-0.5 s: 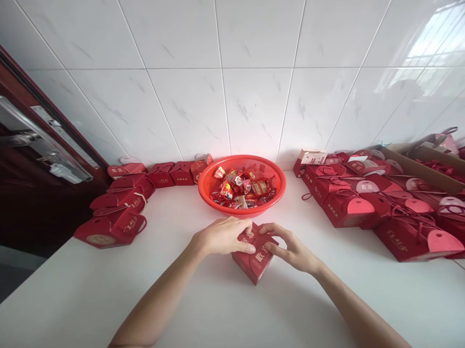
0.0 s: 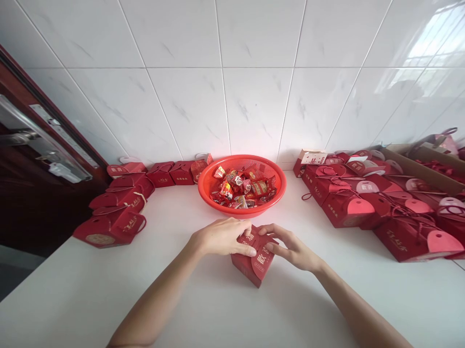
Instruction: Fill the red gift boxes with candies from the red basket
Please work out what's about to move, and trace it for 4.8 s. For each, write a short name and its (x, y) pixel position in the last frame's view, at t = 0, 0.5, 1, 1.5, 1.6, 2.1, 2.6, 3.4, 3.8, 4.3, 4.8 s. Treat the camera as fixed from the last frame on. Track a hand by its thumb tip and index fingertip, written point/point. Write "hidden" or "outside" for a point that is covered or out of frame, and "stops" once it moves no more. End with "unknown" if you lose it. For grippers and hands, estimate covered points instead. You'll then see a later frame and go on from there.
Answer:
red gift box with gold characters: (254, 256) (254, 257) (263, 254) (275, 252) (275, 252) (275, 251) (276, 250) (285, 237) (341, 239) (386, 237) (399, 240)
left hand: (254, 254)/(243, 241) (254, 251)/(243, 244) (250, 251)/(256, 244) (256, 239)/(263, 239) (258, 240)/(263, 239) (258, 238)/(265, 236) (269, 257)/(262, 240) (276, 234)/(273, 230) (308, 344)/(311, 343) outside outside
right hand: (266, 244)/(259, 237) (261, 259)/(257, 236) (271, 240)/(256, 244) (276, 238)/(270, 243) (276, 239)/(271, 243) (277, 238)/(278, 244) (284, 237)/(277, 236) (278, 245)/(276, 223) (338, 243)/(338, 222) (385, 235)/(388, 219) (304, 229)/(295, 224)

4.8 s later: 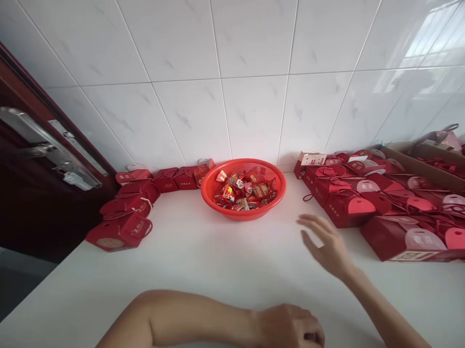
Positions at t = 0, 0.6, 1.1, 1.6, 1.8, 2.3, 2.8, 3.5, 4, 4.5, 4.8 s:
red gift box with red cord handle: (118, 233) (118, 233) (118, 233) (130, 234) (158, 234) (259, 241) (261, 247) (259, 248) (259, 250) (257, 248) (259, 252)
left hand: outside outside (166, 188)/(169, 185) (127, 222)/(112, 224) (152, 227)/(146, 219) (256, 253)/(253, 236) (249, 264)/(244, 248) (249, 273)/(257, 257) (248, 276)/(256, 227) (248, 278)/(247, 216) (253, 283)/(250, 221)
right hand: (304, 230)/(295, 224) (263, 259)/(256, 266) (264, 262)/(256, 268) (264, 262)/(256, 268) (263, 259)/(256, 264) (267, 256)/(269, 225) (283, 226)/(277, 231) (282, 229)/(270, 232) (278, 234)/(264, 232) (279, 252)/(280, 257) (280, 263)/(280, 263)

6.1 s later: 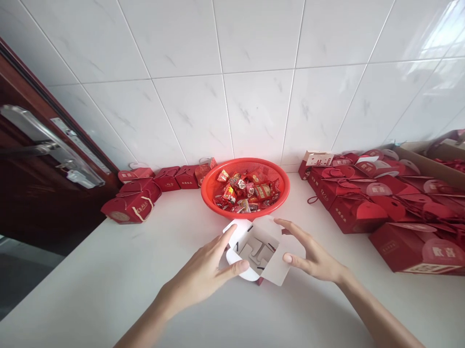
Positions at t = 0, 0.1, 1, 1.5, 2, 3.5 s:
left hand: (244, 260)/(241, 224) (241, 253)/(239, 223) (243, 199)/(252, 182) (249, 198)/(242, 187) (229, 190)/(234, 186) (244, 196)/(247, 193)
right hand: (282, 256)/(273, 220) (284, 253)/(274, 221) (287, 234)/(281, 221) (288, 234)/(282, 221) (287, 235)/(282, 223) (285, 237)/(279, 225)

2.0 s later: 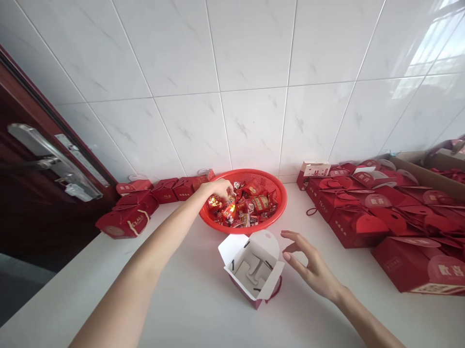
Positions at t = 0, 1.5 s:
left hand: (227, 203)/(232, 198) (242, 208)/(245, 205)

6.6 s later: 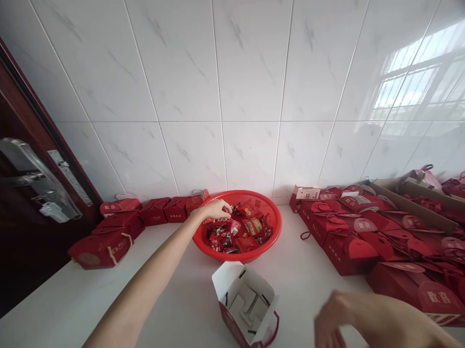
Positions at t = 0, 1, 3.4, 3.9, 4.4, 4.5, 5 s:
handful of wrapped candies: hidden (260, 207) (256, 217) (255, 218) (254, 217) (253, 216) (250, 204)
left hand: (229, 217)/(232, 215) (239, 215)/(259, 205) unknown

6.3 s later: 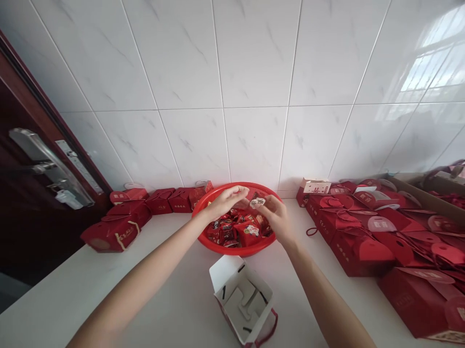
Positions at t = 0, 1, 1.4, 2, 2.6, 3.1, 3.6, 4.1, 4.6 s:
handful of wrapped candies: (258, 203) (278, 204) (278, 202) (279, 202) (275, 199) (272, 198) (271, 197) (272, 197) (276, 198)
left hand: (250, 194)/(249, 198) (244, 203)/(250, 200) (261, 223)/(262, 219) (260, 206)/(259, 205) (264, 196)/(268, 196) (266, 195)/(266, 196) (270, 198)/(268, 195) (264, 196)/(265, 190) (254, 214)/(255, 210)
right hand: (256, 202)/(261, 205) (279, 198)/(283, 204) (279, 197)/(281, 199) (278, 196)/(281, 201) (275, 194)/(277, 199) (271, 195)/(274, 199) (268, 195)/(270, 196) (268, 195)/(273, 197) (274, 192)/(276, 195)

